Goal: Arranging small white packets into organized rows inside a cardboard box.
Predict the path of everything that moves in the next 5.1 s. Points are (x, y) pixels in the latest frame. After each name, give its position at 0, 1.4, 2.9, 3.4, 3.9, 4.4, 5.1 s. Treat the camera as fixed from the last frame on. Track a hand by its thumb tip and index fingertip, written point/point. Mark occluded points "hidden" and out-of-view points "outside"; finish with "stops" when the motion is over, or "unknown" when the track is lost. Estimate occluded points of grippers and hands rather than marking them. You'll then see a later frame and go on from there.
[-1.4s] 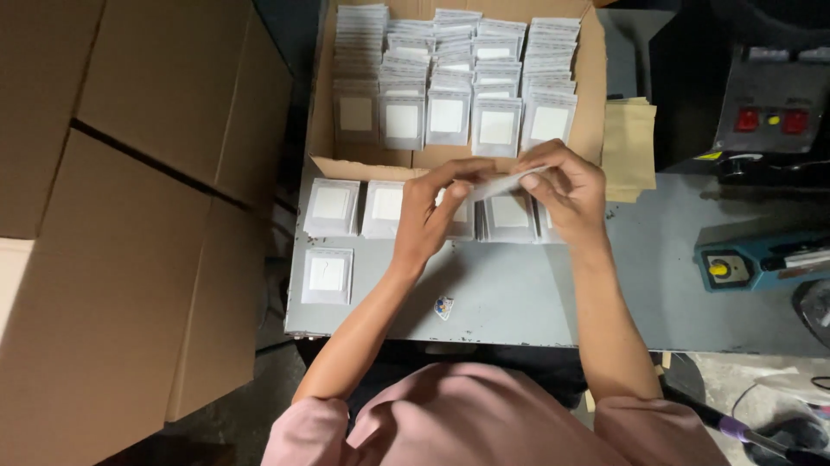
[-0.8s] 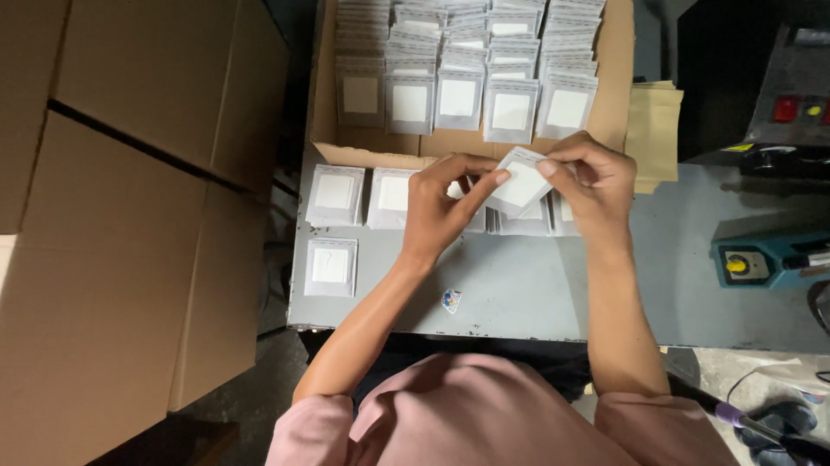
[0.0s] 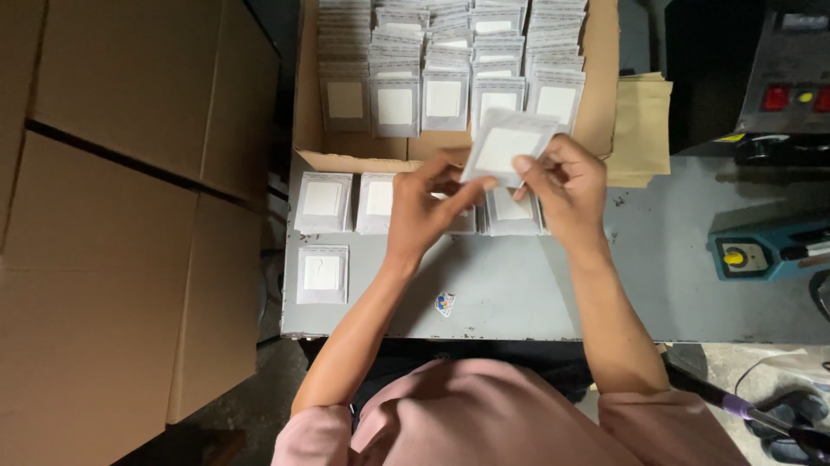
small white translucent packet: (507, 149) (496, 145) (485, 180) (505, 165) (521, 184) (492, 170) (498, 183)
left hand: (498, 183)/(482, 174) (475, 164)/(467, 147) (464, 160)/(468, 179) (484, 171)/(473, 170) (498, 196)/(490, 194) (463, 161)/(469, 159) (492, 194)/(484, 172)
right hand: (521, 161)/(525, 161) (510, 159)/(508, 150) (523, 156)/(518, 172) (516, 159)/(533, 164) (506, 164)/(531, 134) (550, 141)/(541, 122) (510, 176)/(544, 139)

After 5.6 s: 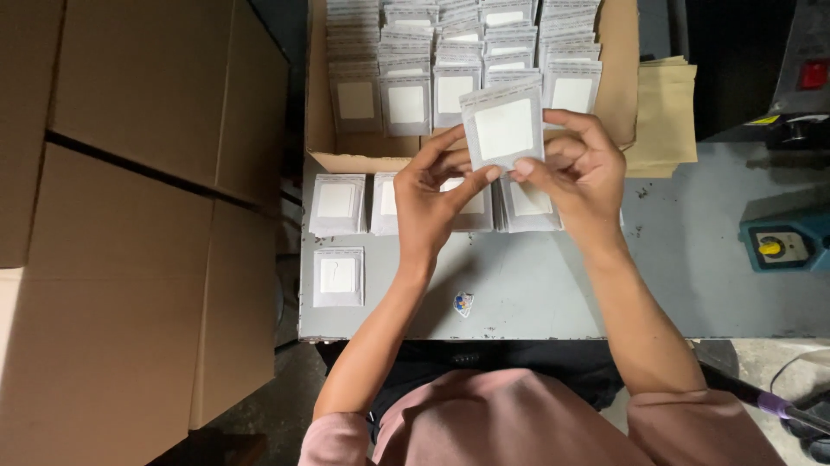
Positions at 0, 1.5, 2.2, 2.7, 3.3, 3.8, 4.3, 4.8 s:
small white translucent packet: (504, 128) (500, 131) (496, 134) (500, 140) (499, 143) (503, 151) (502, 157) (498, 160)
left hand: (505, 171)/(473, 124) (500, 171)/(460, 122) (488, 168)/(446, 158) (489, 163)/(446, 160) (484, 165)/(441, 150) (486, 171)/(441, 162) (484, 172)/(444, 164) (451, 175)/(423, 177)
right hand: (515, 163)/(541, 115) (519, 155)/(535, 137) (515, 159)/(537, 140) (524, 153)/(555, 128) (526, 153)/(560, 112) (542, 143)/(566, 119) (527, 153)/(551, 120) (517, 167)/(532, 159)

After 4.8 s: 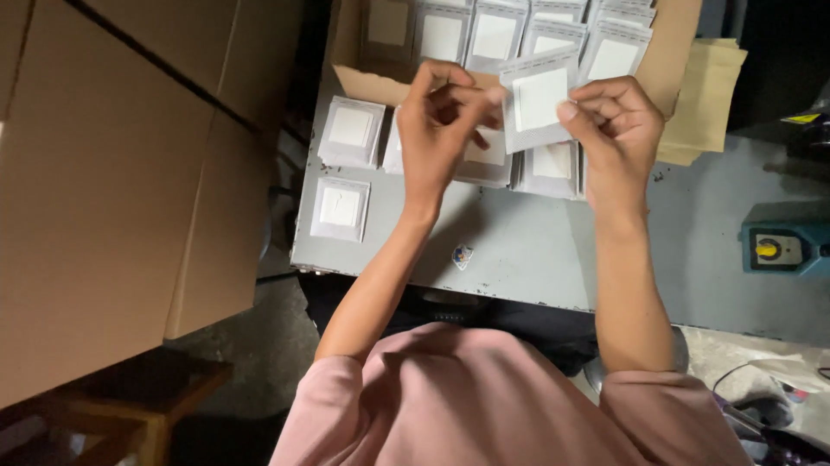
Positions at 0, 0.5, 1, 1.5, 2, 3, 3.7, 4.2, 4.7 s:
small white translucent packet: (539, 98) (495, 117) (418, 227) (406, 217) stops
left hand: (500, 92)/(466, 92) (465, 130)/(441, 133) (382, 228)/(363, 225) (336, 210)/(324, 204) (356, 233)/(325, 207) (352, 230)/(317, 201) (355, 232)/(320, 203) (355, 234)/(308, 200) (346, 211)/(342, 207)
right hand: (561, 105)/(578, 101) (519, 132)/(550, 105) (434, 233)/(443, 219) (412, 226)/(423, 216) (394, 249)/(399, 208) (398, 246)/(403, 208) (395, 247)/(403, 206) (457, 221)/(464, 205) (647, 199)/(622, 219)

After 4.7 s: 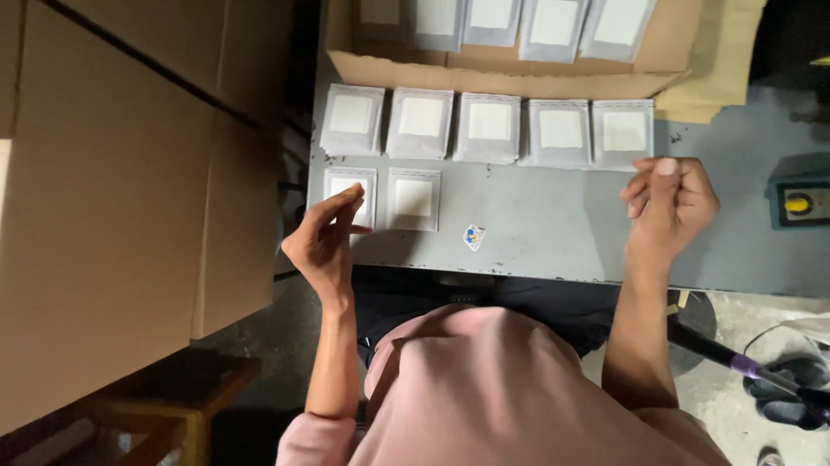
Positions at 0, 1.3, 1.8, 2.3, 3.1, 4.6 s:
small white translucent packet: (552, 23) (552, 23) (555, 17) (585, 31) (594, 83) (579, 95)
left hand: (357, 199)/(352, 196) (504, 36)/(502, 18) (510, 40)/(499, 15) (569, 64)/(547, 80) (604, 47)/(606, 57) (614, 120)/(596, 70)
right hand: (670, 161)/(643, 185) (565, 62)/outside (564, 46)/outside (600, 28)/(602, 16) (652, 41)/(632, 72) (630, 58)/(627, 57)

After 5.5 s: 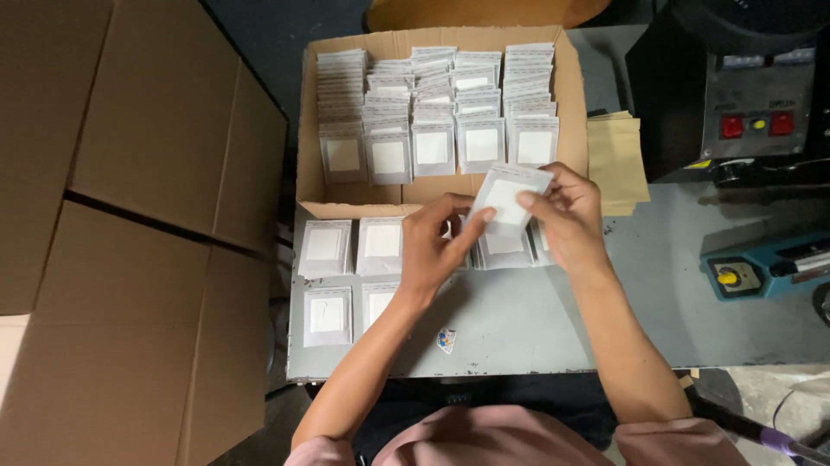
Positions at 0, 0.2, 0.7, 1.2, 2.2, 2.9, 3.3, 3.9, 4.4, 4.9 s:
small white translucent packet: (508, 201) (504, 214) (483, 197) (491, 208) (470, 190) (478, 197) (476, 183) (480, 179) (495, 172) (492, 178)
left hand: (494, 213)/(479, 211) (495, 215)/(479, 224) (482, 204)/(453, 168) (503, 207)/(476, 221) (471, 201)/(437, 164) (477, 204)/(445, 165) (480, 210)/(430, 151) (470, 202)/(436, 152) (472, 201)/(441, 164) (472, 200)/(442, 169)
right hand: (514, 195)/(524, 184) (513, 203)/(522, 198) (509, 192)/(518, 171) (519, 187)/(525, 167) (490, 211)/(516, 153) (523, 180)/(537, 163) (488, 214)/(507, 167) (493, 202)/(498, 203) (501, 194)/(503, 194) (481, 204)/(486, 193)

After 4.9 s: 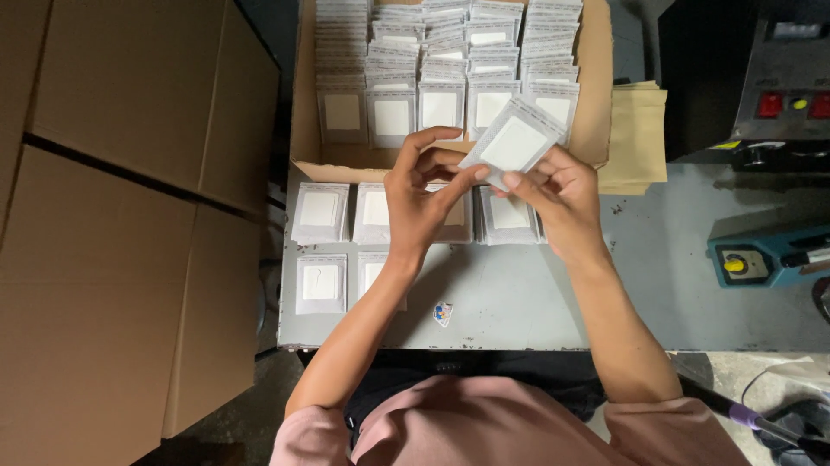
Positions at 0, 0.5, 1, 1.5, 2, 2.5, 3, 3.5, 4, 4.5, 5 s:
small white translucent packet: (514, 145) (517, 148) (500, 146) (495, 158) (508, 165) (517, 172) (500, 177) (499, 217) (444, 294) (434, 295) (431, 303)
left hand: (490, 169)/(459, 131) (489, 166)/(465, 133) (483, 162)/(455, 130) (483, 164)/(447, 119) (493, 174)/(461, 119) (489, 173)/(462, 121) (477, 190)/(457, 143) (435, 186)/(431, 183) (387, 298)/(383, 289) (388, 318)/(383, 307) (399, 322)/(386, 305)
right hand: (498, 175)/(504, 162) (496, 184)/(510, 159) (499, 181)/(509, 160) (509, 170)/(515, 181) (516, 171)/(549, 112) (533, 162)/(561, 114) (519, 174)/(542, 125) (515, 221)/(517, 205) (453, 308)/(451, 289) (437, 323)/(429, 299) (422, 330)/(422, 310)

